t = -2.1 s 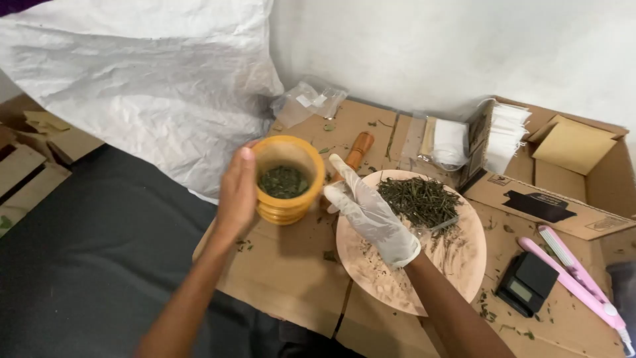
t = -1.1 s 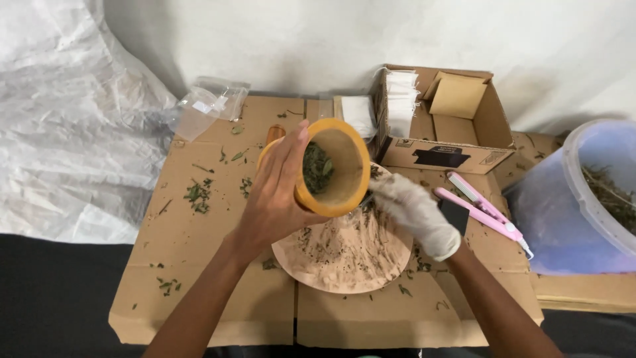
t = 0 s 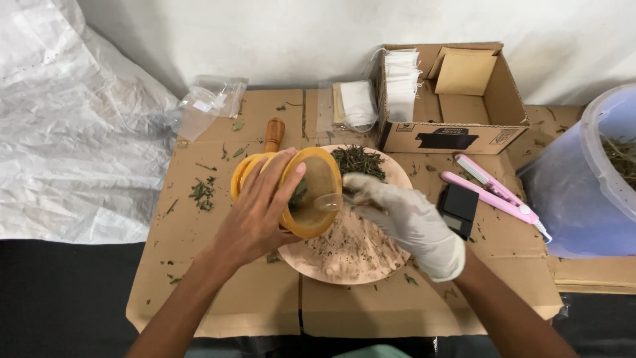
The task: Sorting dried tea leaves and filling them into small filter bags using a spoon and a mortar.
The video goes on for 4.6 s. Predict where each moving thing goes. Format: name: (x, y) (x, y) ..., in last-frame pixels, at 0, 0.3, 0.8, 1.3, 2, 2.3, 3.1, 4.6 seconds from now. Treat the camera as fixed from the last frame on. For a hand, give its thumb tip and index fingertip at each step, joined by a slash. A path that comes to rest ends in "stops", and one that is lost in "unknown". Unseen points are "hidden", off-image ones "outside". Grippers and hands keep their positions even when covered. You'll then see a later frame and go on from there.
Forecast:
clear plastic spoon: (336, 201) (331, 199) (323, 196) (320, 197) (318, 211) (318, 193) (333, 213) (319, 204)
crushed tea leaves: (298, 193) (311, 201) (309, 215) (316, 215) (312, 220) (312, 215) (328, 230) (341, 247)
left hand: (316, 229)/(303, 170) (318, 233)/(321, 173) (316, 234)/(325, 178) (316, 235)/(327, 190) (324, 235)/(326, 201) (326, 233)/(325, 200) (315, 209)/(340, 201) (322, 211)/(341, 199)
right hand: (356, 215)/(344, 181) (315, 184)/(319, 183) (306, 205)/(314, 204) (323, 205)/(327, 204) (324, 204)/(326, 204) (324, 199)/(326, 200) (343, 215)/(341, 214) (324, 203)/(320, 200)

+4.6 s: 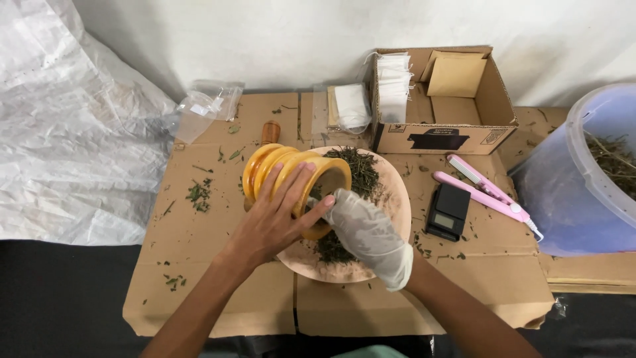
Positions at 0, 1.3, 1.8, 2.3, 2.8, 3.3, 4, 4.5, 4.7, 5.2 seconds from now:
clear plastic spoon: (316, 204) (320, 196) (326, 210) (331, 192) (333, 211) (322, 202) (345, 218) (348, 214) (338, 201) (344, 224)
left hand: (318, 210)/(337, 197) (321, 212)/(338, 199) (312, 203)/(337, 202) (314, 207)/(335, 204) (311, 211)/(324, 204) (309, 214)/(317, 200) (309, 207)/(328, 202) (313, 209)/(331, 202) stops
right hand: (321, 202)/(317, 200) (327, 205)/(319, 201) (338, 209)/(329, 205) (354, 214)/(342, 208) (369, 224)/(354, 217) (352, 212)/(340, 206) (386, 226)/(368, 218) (389, 230)/(371, 220) (370, 219)/(352, 209) (360, 220)/(346, 218)

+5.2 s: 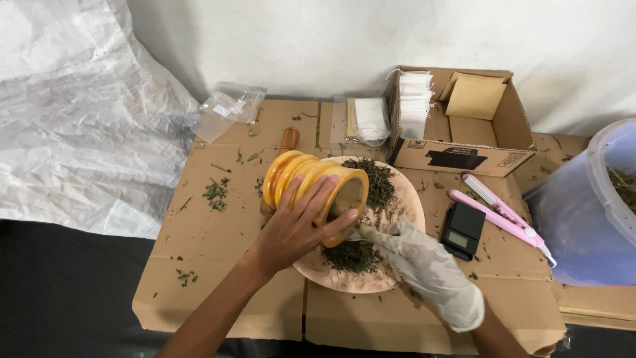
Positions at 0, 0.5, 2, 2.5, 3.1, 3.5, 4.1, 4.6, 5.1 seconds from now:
yellow wooden mortar: (317, 194) (269, 174) (213, 170) stops
clear plastic spoon: (356, 234) (362, 217) (231, 169) (238, 171) (238, 171) (238, 171) (238, 171) (234, 165) (379, 198)
left hand: (332, 210)/(353, 214) (298, 212)/(226, 154) (253, 188)/(169, 167) (253, 185)/(166, 164) (251, 186)/(166, 167) (239, 192)/(189, 176) (241, 164)/(224, 145) (230, 172)/(215, 140) (358, 215)/(364, 199)
right hand: (375, 231)/(359, 228) (388, 238)/(385, 240) (231, 170)/(225, 139) (341, 217)/(335, 206) (366, 246)/(357, 231) (380, 239)/(376, 229) (360, 230)/(355, 217) (234, 162)/(236, 151) (415, 175)/(401, 177)

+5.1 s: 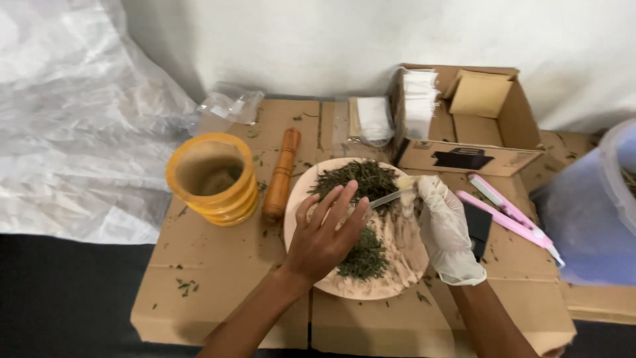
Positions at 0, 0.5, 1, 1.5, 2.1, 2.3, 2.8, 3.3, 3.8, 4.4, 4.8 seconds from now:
clear plastic spoon: (384, 200) (387, 221) (396, 231) (372, 245) (378, 244) (381, 240) (382, 245) (400, 253) (399, 247) (400, 244) (383, 250)
left hand: (364, 218)/(371, 203) (362, 223)/(361, 206) (320, 205)/(329, 191) (313, 206)/(321, 193) stops
right hand: (422, 176)/(407, 179) (434, 218)/(422, 218) (412, 236)/(411, 228) (389, 253)/(381, 242) (410, 252)/(398, 241) (412, 252)/(402, 240) (410, 248)/(398, 242) (427, 252)/(419, 247) (429, 244)/(422, 242) (415, 233)/(409, 230) (402, 238)/(397, 238)

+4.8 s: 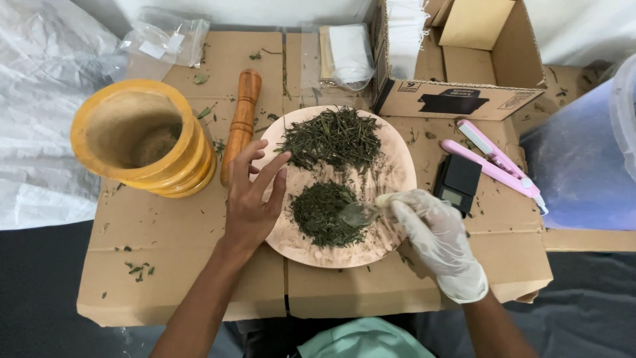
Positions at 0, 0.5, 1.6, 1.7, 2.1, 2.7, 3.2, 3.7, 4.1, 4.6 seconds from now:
clear plastic spoon: (363, 212) (344, 209) (350, 215) (342, 221) (336, 212) (347, 213) (339, 216) (332, 219) (353, 211) (353, 212)
left hand: (281, 169)/(290, 156) (280, 169)/(288, 157) (279, 168)/(288, 155) (282, 170)/(288, 156) (281, 171)/(287, 155) (283, 171)/(287, 156) (282, 171)/(286, 155) (283, 172)/(287, 157) (310, 224)/(321, 217) (310, 218)/(313, 219)
right hand: (385, 199)/(379, 199) (368, 219)/(361, 214) (375, 225)/(364, 216) (374, 231)/(364, 215) (362, 234)/(349, 216) (370, 232)/(359, 215) (368, 233)/(362, 213) (360, 235)/(350, 216) (374, 211)/(366, 204) (374, 210)/(366, 203)

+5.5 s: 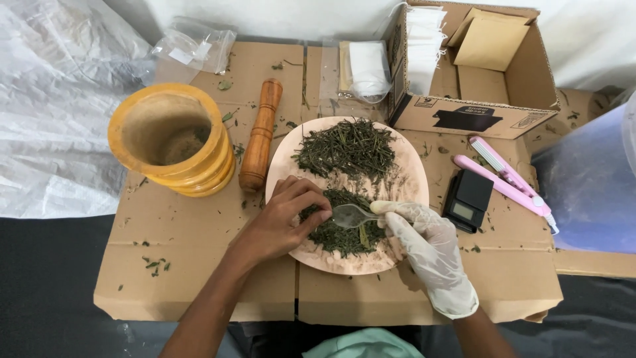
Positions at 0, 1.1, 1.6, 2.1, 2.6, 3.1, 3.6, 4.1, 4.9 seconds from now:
clear plastic spoon: (359, 216) (365, 208) (370, 212) (370, 213) (350, 217) (372, 210) (410, 205) (410, 208) (407, 214)
left hand: (329, 216)/(329, 213) (325, 207)/(324, 212) (324, 210)/(335, 204) (327, 218)/(333, 202) (327, 209)/(328, 194) (327, 202)/(328, 196) (376, 200)/(379, 190) (385, 195)/(393, 182) (385, 198)/(382, 191)
right hand: (389, 217)/(378, 210) (398, 210)/(387, 203) (405, 213)/(393, 207) (403, 213)/(394, 207) (378, 210)/(369, 207) (404, 203)/(399, 201) (447, 223)/(437, 209) (435, 223)/(432, 211) (424, 230)/(427, 219)

